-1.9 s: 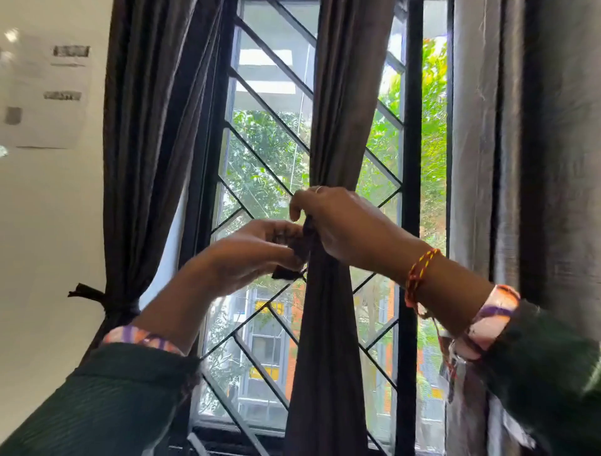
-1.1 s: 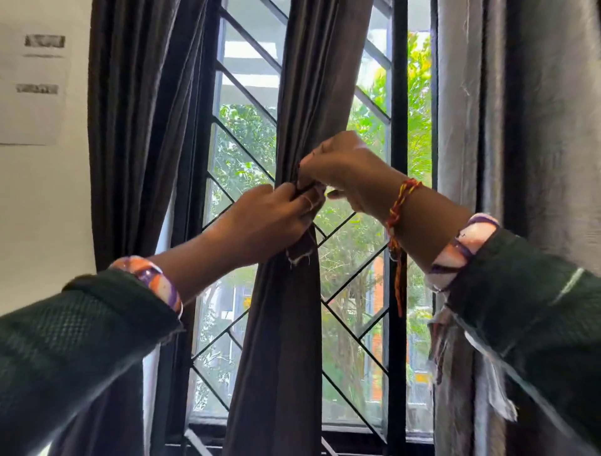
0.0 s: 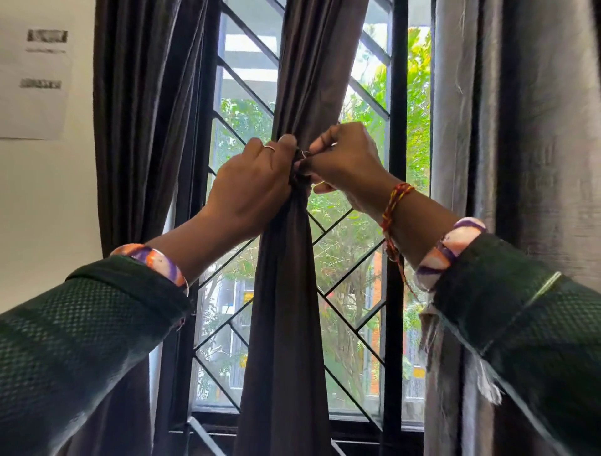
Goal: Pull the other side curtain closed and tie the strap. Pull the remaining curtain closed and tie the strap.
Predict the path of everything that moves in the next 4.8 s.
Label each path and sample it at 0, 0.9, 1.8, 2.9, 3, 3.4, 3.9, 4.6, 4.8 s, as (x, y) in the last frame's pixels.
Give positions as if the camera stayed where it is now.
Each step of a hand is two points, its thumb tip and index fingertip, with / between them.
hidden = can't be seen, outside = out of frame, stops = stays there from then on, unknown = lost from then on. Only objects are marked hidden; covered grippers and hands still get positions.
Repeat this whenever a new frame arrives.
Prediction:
dark brown curtain: (286, 226) (292, 257) (376, 21) stops
grey curtain: (474, 169) (474, 169) (474, 169) (541, 64) (529, 75) (489, 100) outside stops
dark fabric tie strap: (299, 169) (292, 205) (319, 218) stops
left hand: (284, 179)/(281, 154) (279, 196)/(285, 203) (294, 145)/(289, 144) outside outside (560, 60)/(569, 33) outside outside outside
right hand: (302, 169)/(312, 165) (288, 220)/(300, 221) (336, 200)/(345, 196) outside outside/(597, 33) (577, 86)/outside outside outside outside

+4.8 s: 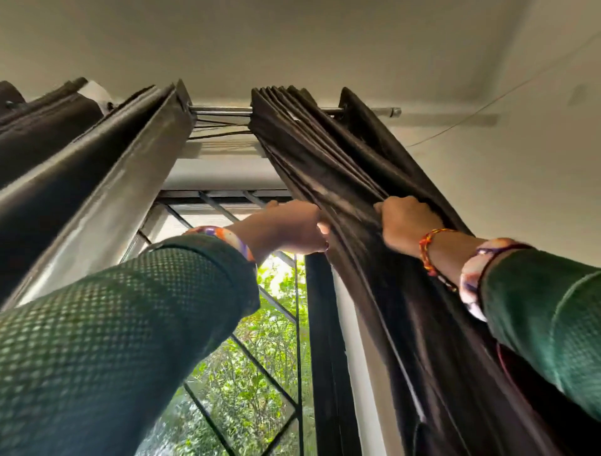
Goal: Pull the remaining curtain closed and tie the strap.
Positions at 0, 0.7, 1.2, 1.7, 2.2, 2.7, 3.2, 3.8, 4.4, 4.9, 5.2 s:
grey curtain: (85, 197) (97, 246) (83, 292) (72, 333) outside outside hidden hidden hidden hidden hidden
left hand: (328, 238)/(336, 227) (102, 199)/(113, 193) outside outside outside unknown
right hand: (390, 224)/(378, 215) (148, 231)/(149, 206) outside outside outside unknown

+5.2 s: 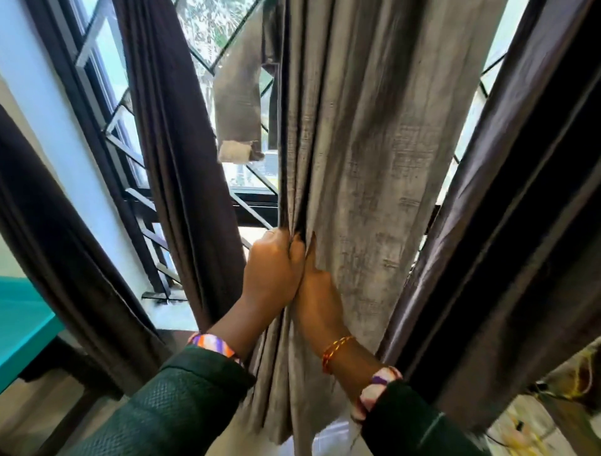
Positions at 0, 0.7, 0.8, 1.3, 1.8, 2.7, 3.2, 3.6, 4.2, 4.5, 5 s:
grey curtain: (362, 169) (344, 169) (337, 166) (315, 164) (295, 175) (387, 12) outside outside (384, 3) outside outside
grey fabric tie strap: (239, 94) (239, 94) (239, 94) (239, 94) (239, 94) (239, 94) (351, 97) (263, 94) (353, 89) (406, 99) (381, 93)
left hand: (298, 232)/(290, 250) (264, 230)/(261, 249) (277, 234)/(274, 251) (308, 238)/(302, 261) (277, 246)/(247, 198) (327, 110)/(321, 58) (346, 21)/(370, 25) (346, 17)/(358, 13) (362, 22)/outside (425, 75)/(461, 22) (400, 45)/(407, 39)
right hand: (292, 266)/(301, 239) (383, 212)/(426, 187) (383, 227)/(382, 211) (284, 281)/(287, 267) (293, 293)/(319, 247) (350, 119)/(349, 94) (337, 143)/(342, 104) (385, 29)/(392, 65) (396, 42)/(406, 47) (430, 37)/(421, 42) (414, 17)/(414, 31)

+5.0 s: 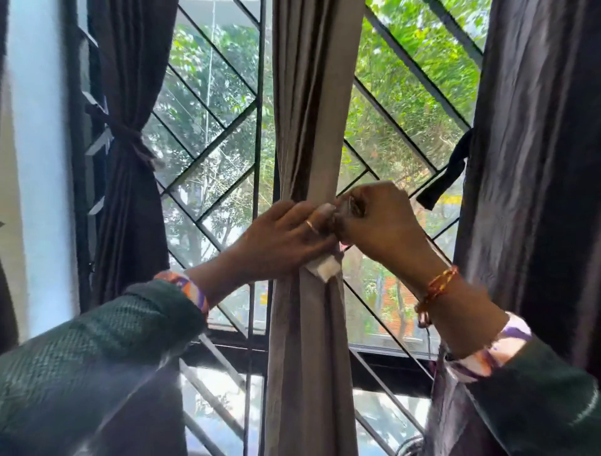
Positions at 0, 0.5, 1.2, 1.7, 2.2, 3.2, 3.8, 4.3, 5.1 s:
grey curtain: (308, 197) (281, 193) (273, 260) (287, 248) (282, 245) (288, 273) (289, 253) (274, 247) outside
grey fabric tie strap: (326, 259) (320, 207) (310, 232) (325, 198) (337, 196) (316, 234) (304, 220) (284, 227) hidden
left hand: (323, 231)/(331, 226) (327, 219)/(350, 218) (325, 236)/(312, 214) (354, 205)/(335, 182) (362, 204)/(365, 175) (350, 220)/(351, 245) (311, 211)/(307, 204) (256, 202)/(264, 199) outside
right hand: (333, 212)/(337, 220) (326, 196)/(343, 197) (345, 230)/(347, 233) (370, 201)/(371, 189) (356, 188)/(368, 198) (337, 251)/(340, 243) (335, 240)/(347, 239) (341, 262)/(347, 256) outside

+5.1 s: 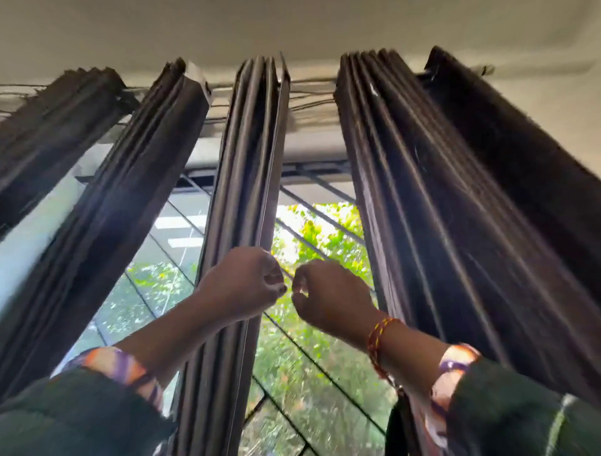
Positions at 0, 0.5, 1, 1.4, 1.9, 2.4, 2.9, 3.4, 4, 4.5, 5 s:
dark brown patterned curtain: (413, 235) (413, 235) (439, 253) (412, 255) (379, 254) (391, 227) (395, 202) (395, 202) (395, 202) (394, 240) (330, 248)
dark brown patterned curtain: (526, 226) (526, 226) (577, 249) (563, 236) (551, 235) (540, 228) outside outside (525, 185) stops
left hand: (286, 283)/(284, 283) (352, 209)/(345, 212) (499, 212)/(406, 191) (422, 246)/(387, 232) (373, 238)/(364, 217) (481, 241)/(463, 231) (589, 214)/(579, 200) outside (554, 200)/(532, 196) (409, 217)/(369, 209) (323, 223)/(311, 221)
right hand: (294, 286)/(292, 279) (383, 186)/(384, 178) (491, 218)/(485, 208) (520, 250)/(502, 239) (487, 243)/(490, 191) (500, 250)/(477, 204) outside outside outside/(584, 177) (413, 217)/(452, 177) (324, 223)/(326, 188)

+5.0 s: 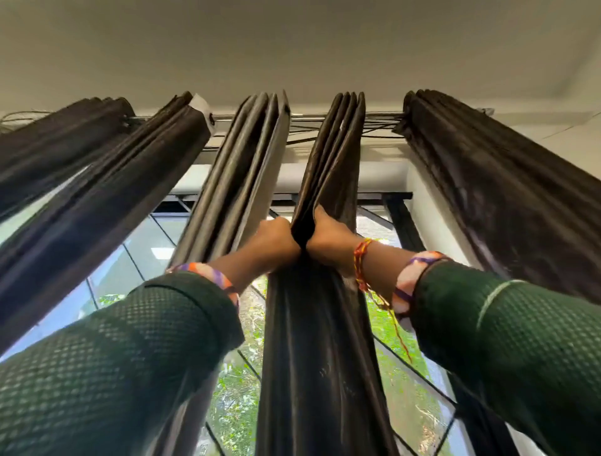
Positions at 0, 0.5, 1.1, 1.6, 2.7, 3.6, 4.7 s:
dark brown patterned curtain: (315, 277) (298, 287) (391, 356) outside hidden hidden hidden
left hand: (302, 242)/(291, 241) (291, 242)/(281, 242) (374, 344)/(341, 296) unknown
right hand: (303, 243)/(310, 207) (289, 228)/(304, 204) (387, 352)/(371, 298) unknown

